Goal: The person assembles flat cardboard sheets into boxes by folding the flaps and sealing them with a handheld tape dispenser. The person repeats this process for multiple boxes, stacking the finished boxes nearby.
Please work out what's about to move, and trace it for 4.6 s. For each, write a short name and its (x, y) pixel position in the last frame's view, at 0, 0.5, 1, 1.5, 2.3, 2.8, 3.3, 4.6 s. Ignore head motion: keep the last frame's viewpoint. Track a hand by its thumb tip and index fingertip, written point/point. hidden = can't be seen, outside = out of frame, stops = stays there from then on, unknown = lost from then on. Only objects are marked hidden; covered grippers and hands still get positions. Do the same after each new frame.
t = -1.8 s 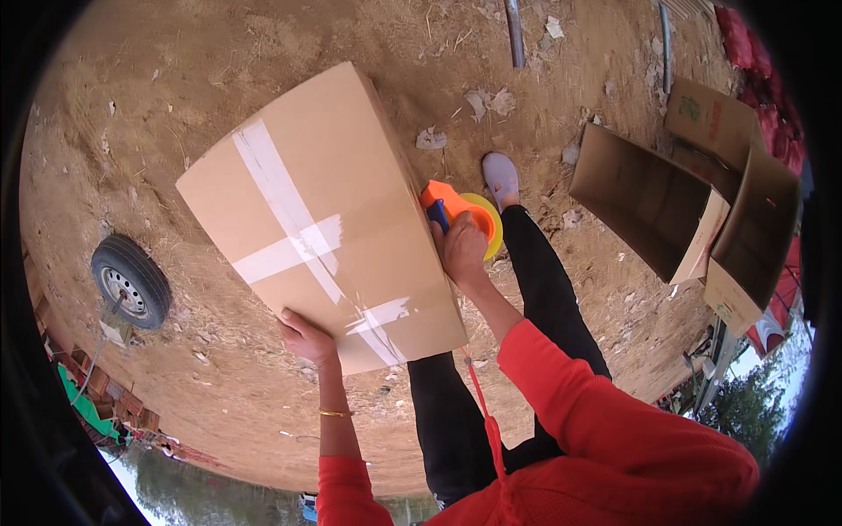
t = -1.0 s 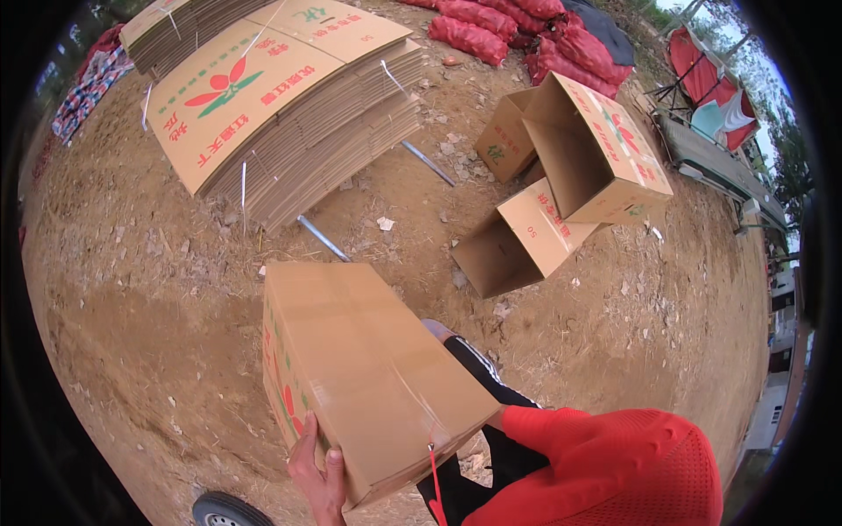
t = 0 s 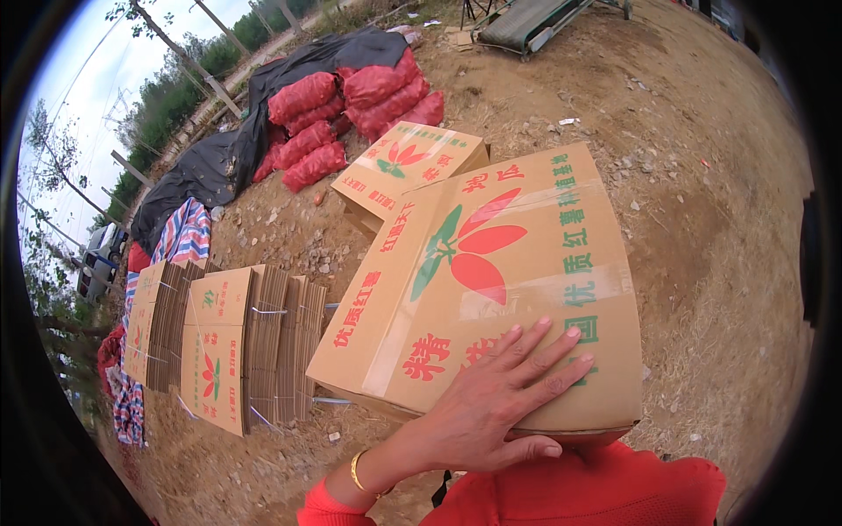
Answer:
taped cardboard box: (487, 296) (573, 297) (563, 266) (522, 264) (522, 264) (522, 264) hidden hidden
orange and blue tape dispenser: hidden hidden hidden (557, 266) (553, 267) (397, 270) (266, 262) (275, 245)
printed fold-up cardboard box: (216, 348) (216, 348) (216, 348) (216, 348) (216, 348) (216, 348) (216, 348) (231, 357)
left hand: (553, 452)/(586, 356) (615, 373)/(646, 298) (561, 202)/(550, 169) (488, 316)/(474, 301) (420, 415)/(416, 414) (318, 443)/(318, 443) (265, 447)/(264, 458) (286, 443)/(291, 454)
right hand: (524, 391)/(532, 394) (617, 372)/(610, 382) (635, 276)/(628, 287) (545, 263)/(557, 268) (546, 264)/(550, 268) (389, 276)/(395, 274) (260, 271)/(268, 261) (273, 253)/(277, 243)

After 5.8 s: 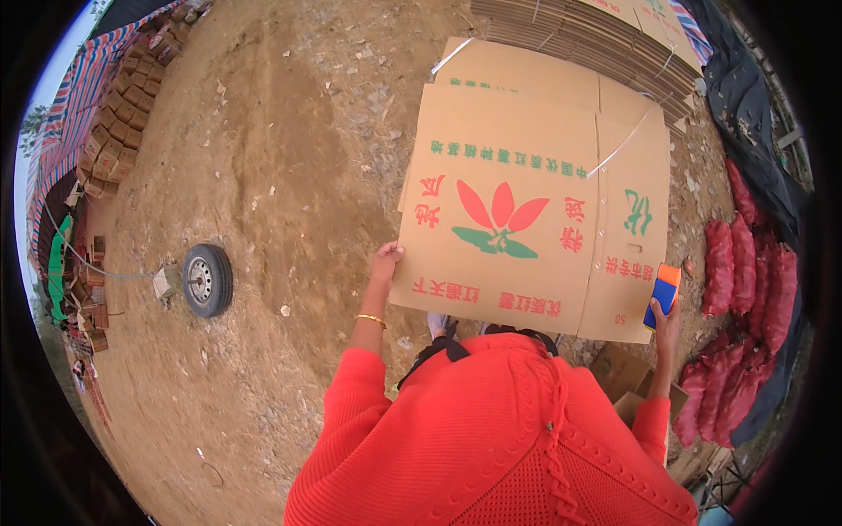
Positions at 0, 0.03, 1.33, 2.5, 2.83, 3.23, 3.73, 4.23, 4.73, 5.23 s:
orange and blue tape dispenser: (662, 296) (663, 292) (524, 274) (484, 266) (490, 264) (489, 265) (480, 272) (616, 283) (680, 293) (680, 295)
left hand: (404, 247)/(408, 243) (403, 248)/(407, 244) (489, 258)/(492, 259) (408, 246)/(410, 250) (439, 257)/(443, 254) (441, 262)/(441, 259) (419, 237)/(418, 253) (397, 235)/(395, 251) (385, 233)/(379, 252) (383, 234)/(380, 255)
right hand: (657, 301)/(665, 299) (655, 296)/(663, 295) (532, 293)/(537, 266) (484, 275)/(500, 259) (489, 273)/(507, 260) (485, 274)/(505, 263) (475, 283)/(498, 270) (620, 295)/(629, 283) (686, 302)/(688, 294) (684, 304)/(687, 297)

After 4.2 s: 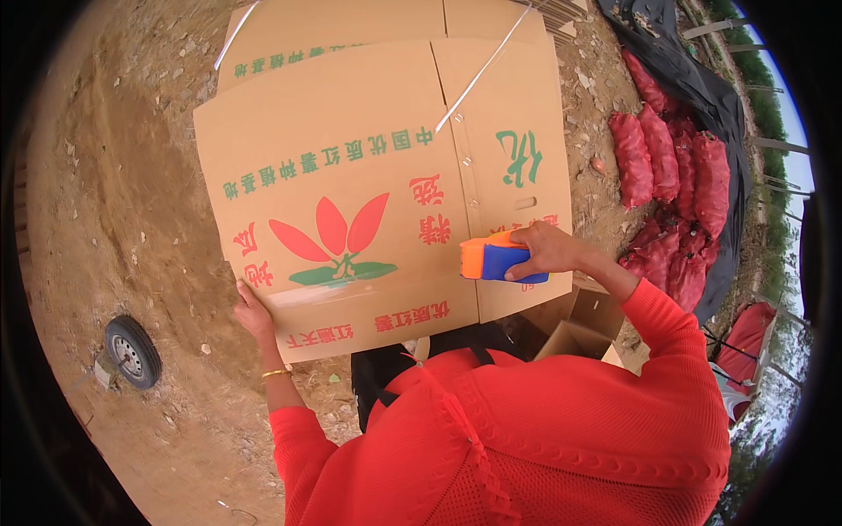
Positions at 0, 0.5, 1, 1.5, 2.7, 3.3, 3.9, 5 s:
orange and blue tape dispenser: (504, 259) (593, 235) (593, 231) (583, 230) (577, 229) hidden hidden (479, 325)
printed fold-up cardboard box: (388, 191) (393, 200) (389, 202) (414, 193) (411, 139) hidden (212, 5) (310, 199)
left hand: (241, 279)/(251, 287) (228, 284)/(236, 298) (227, 285)/(239, 300) (360, 248)/(323, 232) (358, 295)/(366, 265) unknown
right hand: (512, 277)/(522, 251) (603, 248)/(603, 232) (601, 242)/(602, 230) (585, 240)/(587, 230) (588, 213)/(564, 215) unknown

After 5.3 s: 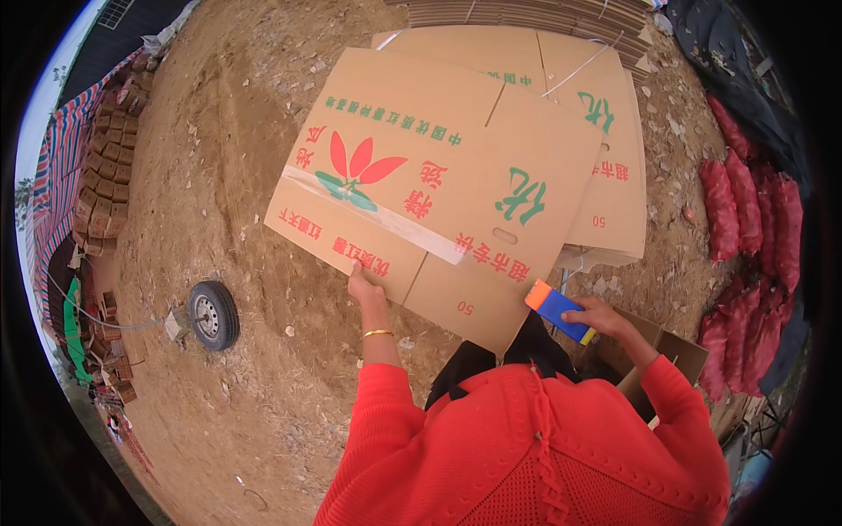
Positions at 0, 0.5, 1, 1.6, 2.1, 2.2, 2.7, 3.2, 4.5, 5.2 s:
orange and blue tape dispenser: (560, 313) (559, 314) (555, 315) (558, 318) (548, 311) (549, 310) (559, 320) (536, 312) (632, 192) (632, 192)
printed fold-up cardboard box: (430, 195) (435, 195) (429, 190) (435, 196) (438, 194) (434, 195) (429, 197) (434, 190) (446, 175) (445, 167)
left hand: (355, 256)/(358, 258) (356, 257)/(360, 259) (338, 225)/(310, 223) (355, 180)/(329, 173) (445, 301)/(409, 304) (442, 300)/(423, 299) (425, 305)/(425, 305) (441, 301)/(443, 299) (453, 286)/(454, 279) (396, 264)/(358, 262)
right hand: (565, 316)/(565, 313) (562, 318)/(563, 316) (560, 321)/(564, 316) (565, 326)/(569, 325) (553, 323)/(556, 315) (552, 323)/(555, 314) (562, 333)/(565, 326) (518, 317)/(527, 308) (531, 258)/(524, 245) (526, 271)/(524, 251)

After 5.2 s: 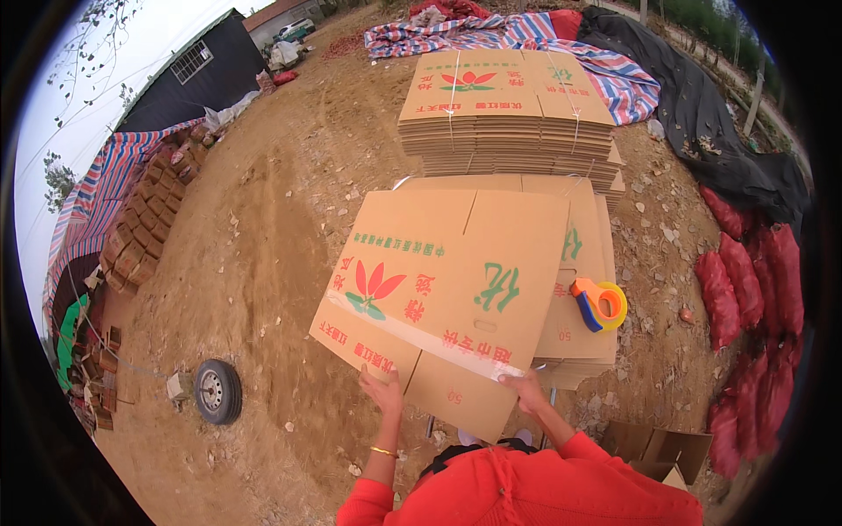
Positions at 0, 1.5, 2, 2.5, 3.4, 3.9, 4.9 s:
printed fold-up cardboard box: (441, 296) (366, 417) (308, 450) (294, 472) (247, 479) (254, 500) (336, 481)
left hand: (393, 370)/(362, 364) (250, 380)/(268, 394) (293, 417)/(293, 432) (294, 454)/(299, 460) outside (215, 512)/(184, 508) outside
right hand: (500, 379)/(500, 364) (477, 445)/(469, 429) (404, 406)/(393, 387) (304, 464)/(292, 437) (232, 418)/(233, 412) (244, 469)/(240, 468) (306, 455)/(303, 454)

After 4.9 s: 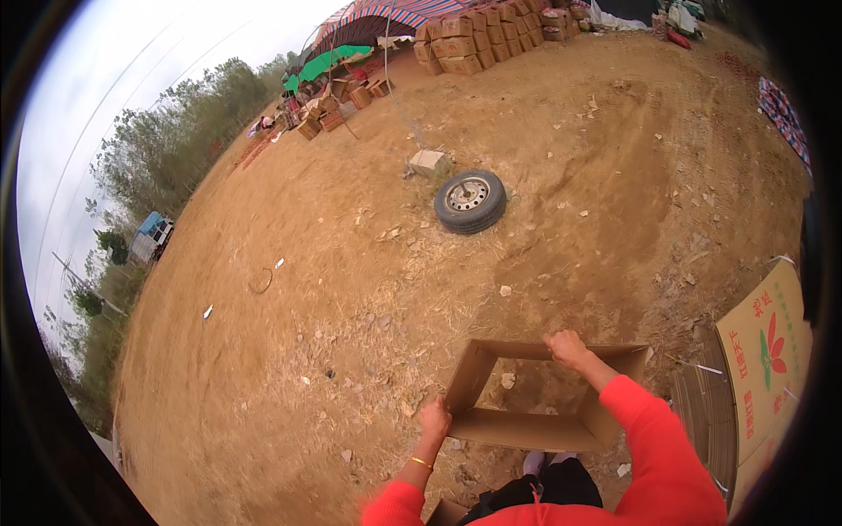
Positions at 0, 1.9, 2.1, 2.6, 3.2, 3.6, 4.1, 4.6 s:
left hand: (449, 405)/(442, 404) (477, 414)/(469, 390) (486, 420)/(477, 397) (526, 423)/(511, 396) (504, 444)/(506, 424) (486, 460)/(507, 440) (487, 446)/(499, 434) (503, 415)/(475, 401)
right hand: (554, 349)/(552, 344) (586, 345)/(603, 346) (580, 341)/(599, 347) (567, 381)/(583, 364) (579, 399)/(586, 379) (575, 410)/(581, 386) (589, 433)/(591, 423) (574, 392)/(572, 378)

